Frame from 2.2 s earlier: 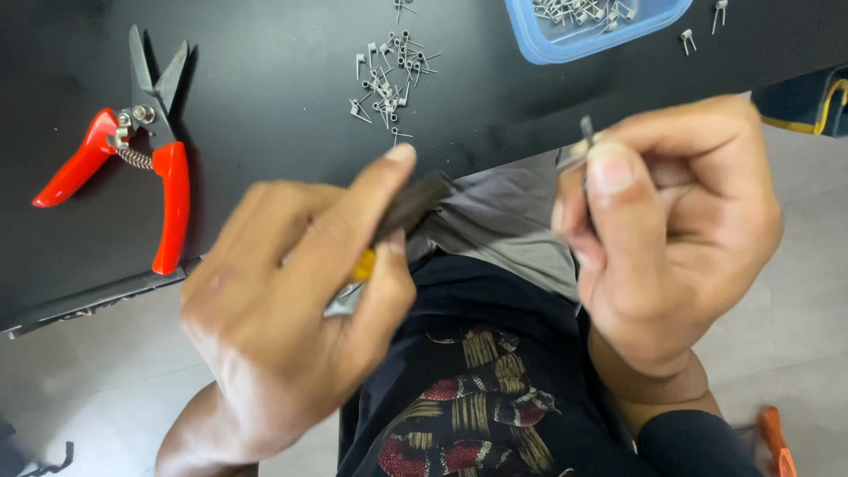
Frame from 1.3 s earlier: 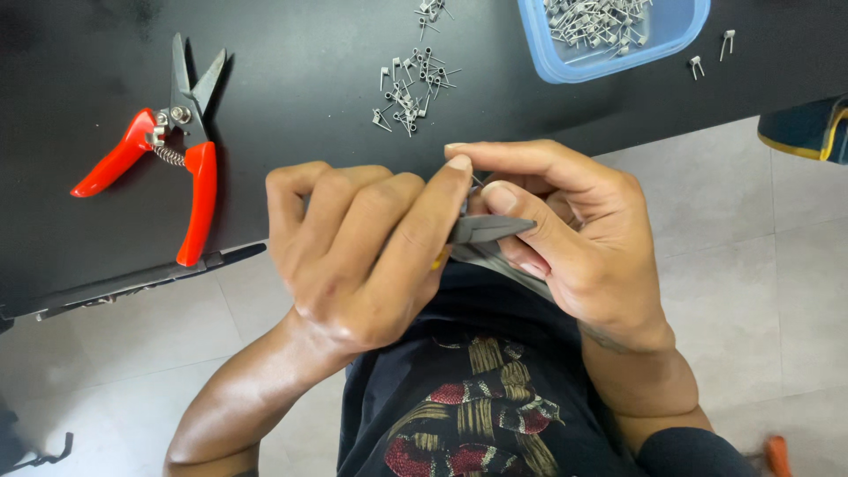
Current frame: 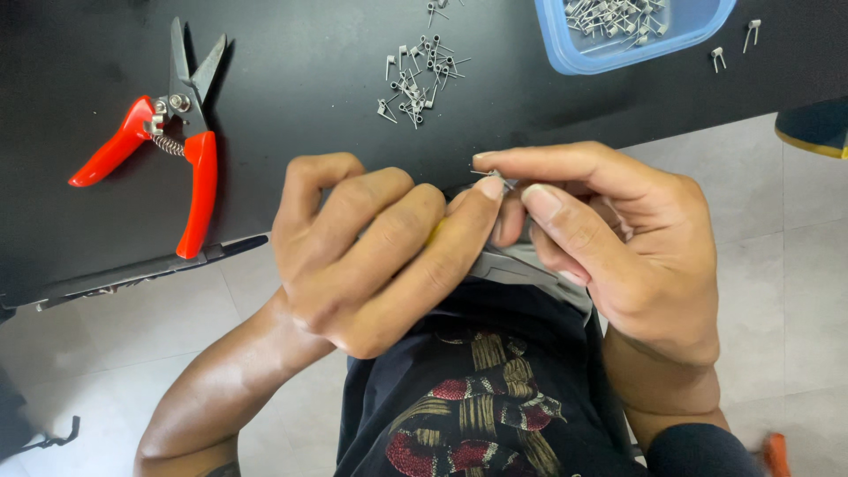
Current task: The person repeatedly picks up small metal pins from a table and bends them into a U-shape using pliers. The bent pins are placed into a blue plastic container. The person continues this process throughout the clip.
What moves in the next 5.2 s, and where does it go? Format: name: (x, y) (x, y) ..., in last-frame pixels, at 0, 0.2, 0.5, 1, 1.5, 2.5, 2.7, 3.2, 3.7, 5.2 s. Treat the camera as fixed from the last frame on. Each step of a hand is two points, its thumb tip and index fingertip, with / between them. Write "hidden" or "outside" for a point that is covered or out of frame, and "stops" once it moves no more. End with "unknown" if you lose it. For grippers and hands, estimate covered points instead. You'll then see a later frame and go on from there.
yellow-handled pliers: (437, 231) (426, 204) (453, 223) (471, 264) (456, 263) (452, 261) (455, 259) (447, 254) (333, 138) (347, 183)
black-handled metal rod tool: (527, 196) (585, 177) (585, 201) (593, 225) (585, 248) (589, 241) (589, 246) (599, 231) (619, 128) (469, 199)
small coiled metal pin: (501, 180) (552, 144) (544, 163) (565, 191) (568, 216) (579, 211) (578, 217) (587, 209) hidden hidden
small coiled metal pin: (383, 109) (383, 109) (383, 109) (383, 109) (383, 109) (383, 109) (383, 109) (383, 109) (383, 109) (429, 139)
left hand: (506, 206)/(481, 191) (460, 193)/(462, 145) (452, 206)/(487, 150) (469, 242)/(495, 190) (463, 237)/(497, 194) (448, 228)/(504, 202) (438, 222)/(499, 193) (417, 220)/(490, 182) (346, 128)/(345, 107) (413, 148)/(410, 146)
right hand: (537, 193)/(491, 156) (567, 146)/(556, 127) (553, 166)/(560, 147) (574, 206)/(585, 182) (591, 212)/(586, 215) (599, 198)/(576, 224) (595, 199)/(571, 224) (617, 196)/(632, 194) (629, 101)/(665, 9) (465, 201)/(454, 142)

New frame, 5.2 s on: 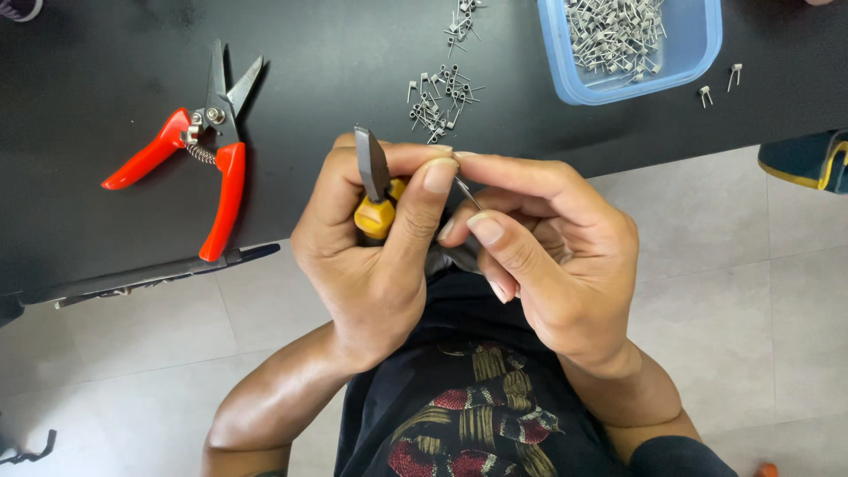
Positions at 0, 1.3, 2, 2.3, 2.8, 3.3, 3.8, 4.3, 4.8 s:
yellow-handled pliers: (376, 199) (484, 247) (475, 255) (463, 256) (485, 251) (489, 254) (474, 268) (153, 200) (388, 310)
red-handled snips: (211, 129) (211, 129) (211, 129) (211, 129) (211, 129) (211, 129) (211, 129) (205, 146) (377, 258)
black-handled metal rod tool: (484, 216) (583, 214) (586, 242) (606, 230) (598, 245) (607, 244) (626, 256) (658, 252) (639, 233)
small coiled metal pin: (450, 162) (561, 188) (577, 209) (605, 197) (596, 216) (605, 219) (628, 233) (693, 230) (663, 210)
left hand: (437, 169)/(434, 167) (472, 223)/(497, 177) (486, 236)/(512, 191) (466, 238)/(511, 202) (483, 225)/(537, 189) (473, 225)/(529, 193) (434, 241)/(521, 207) (250, 196)/(179, 156) (313, 280)/(431, 224)
right hand: (481, 218)/(471, 165) (573, 198)/(582, 181) (595, 212)/(582, 214) (629, 218)/(626, 197) (614, 223)/(617, 216) (618, 207)/(600, 220) (656, 227)/(656, 231) (697, 240)/(681, 236) (670, 210)/(659, 226)

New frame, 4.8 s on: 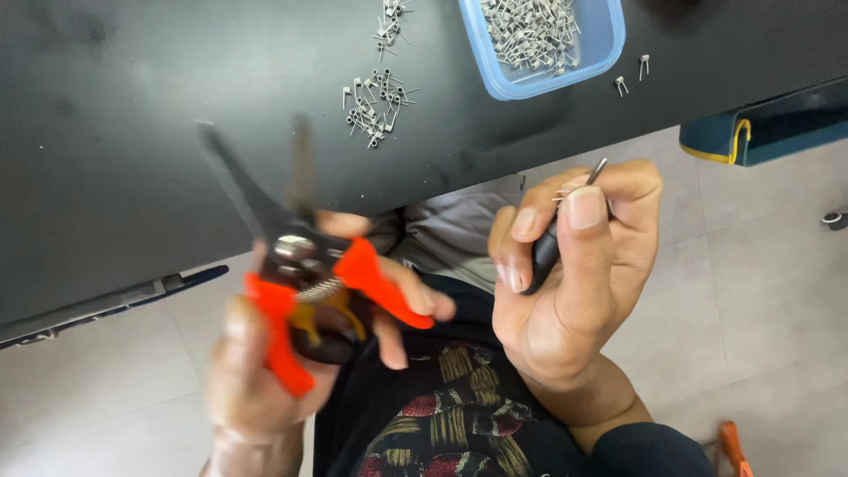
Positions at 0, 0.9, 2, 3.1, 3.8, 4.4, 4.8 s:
yellow-handled pliers: (325, 318) (478, 332) (328, 144) (329, 271) (379, 231) (395, 272) (386, 272)
red-handled snips: (302, 265) (534, 268) (117, 121) stops
black-handled metal rod tool: (560, 219) (625, 207) (501, 178) (425, 214) (483, 201) (502, 222) (496, 236)
small coiled metal pin: (570, 193) hidden hidden (313, 99) stops
small coiled metal pin: hidden hidden hidden (376, 181) (444, 168) (482, 198) (480, 208)
left hand: (236, 295)/(366, 228) (554, 340)/(520, 237) (319, 156)/(330, 124) (361, 208)/(352, 184) (387, 227)/(399, 162) (399, 255)/(414, 201) (403, 253)/(413, 201)
right hand: (583, 195)/(579, 211) (644, 208)/(604, 215) (497, 163)/(487, 135) (425, 206)/(389, 165) (461, 167)/(466, 168) (492, 202)/(494, 187) (502, 208)/(494, 201)

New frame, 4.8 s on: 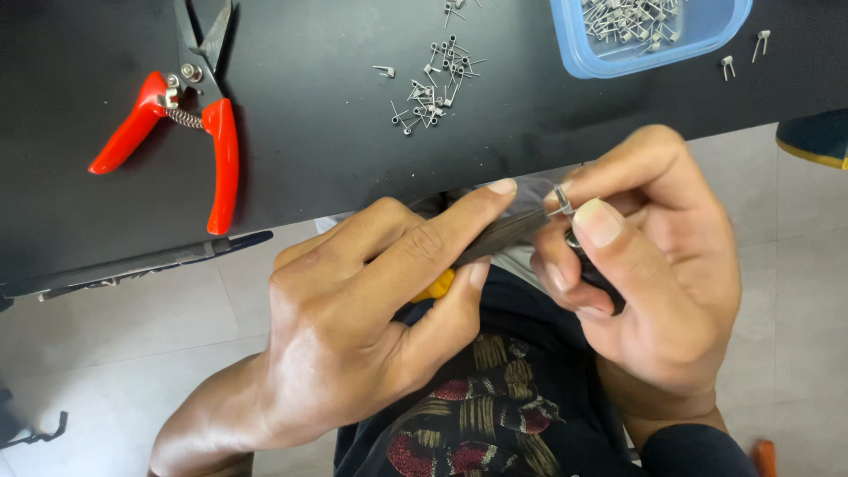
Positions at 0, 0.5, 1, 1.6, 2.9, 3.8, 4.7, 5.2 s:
yellow-handled pliers: (453, 268) (461, 252) (455, 262) (444, 254) (416, 172) (466, 244) (455, 241) (480, 247)
black-handled metal rod tool: (579, 240) (567, 229) (582, 229) (593, 240) (538, 199) (596, 195) (594, 203) (594, 233)
small coiled metal pin: (387, 70) (387, 70) (387, 70) (387, 70) (497, 184) (569, 168) (591, 172) (587, 204)
small coiled metal pin: (566, 208) (560, 204) (576, 200) (585, 221) hidden hidden hidden hidden
left hand: (471, 248)/(492, 194) (451, 226)/(493, 186) (441, 236)/(494, 205) (425, 230)/(485, 196) (478, 181)/(478, 201) (476, 231)/(503, 174) (453, 227)/(496, 183) (461, 223)/(522, 185)
right hand: (592, 210)/(581, 201) (587, 216)/(586, 203) (594, 188)/(566, 213) (614, 204)/(618, 207) (523, 195)/(525, 168) (582, 176)/(597, 160) (613, 198)/(615, 174) (606, 208)/(601, 204)

